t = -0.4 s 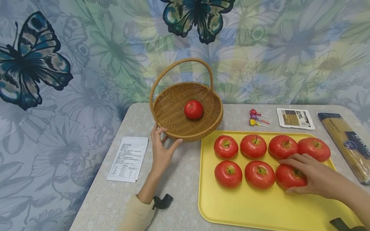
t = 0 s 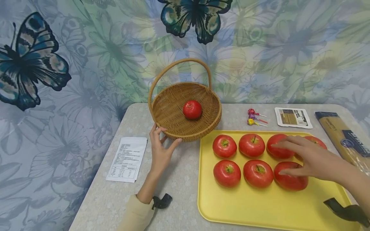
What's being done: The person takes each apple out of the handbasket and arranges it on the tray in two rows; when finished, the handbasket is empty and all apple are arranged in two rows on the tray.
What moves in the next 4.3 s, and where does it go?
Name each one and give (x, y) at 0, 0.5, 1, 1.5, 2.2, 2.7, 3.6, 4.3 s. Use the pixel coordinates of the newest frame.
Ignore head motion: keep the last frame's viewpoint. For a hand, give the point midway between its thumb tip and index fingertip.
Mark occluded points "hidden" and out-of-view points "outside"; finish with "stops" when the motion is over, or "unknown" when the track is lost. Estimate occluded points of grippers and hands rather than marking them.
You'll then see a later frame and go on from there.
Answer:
red apple: (193, 110) (193, 110) (191, 109) (190, 111) (190, 108) (204, 108) (310, 141) (325, 171)
right hand: (270, 161) (211, 118) (182, 109) (182, 113) (182, 110) (197, 108) (306, 139) (321, 171)

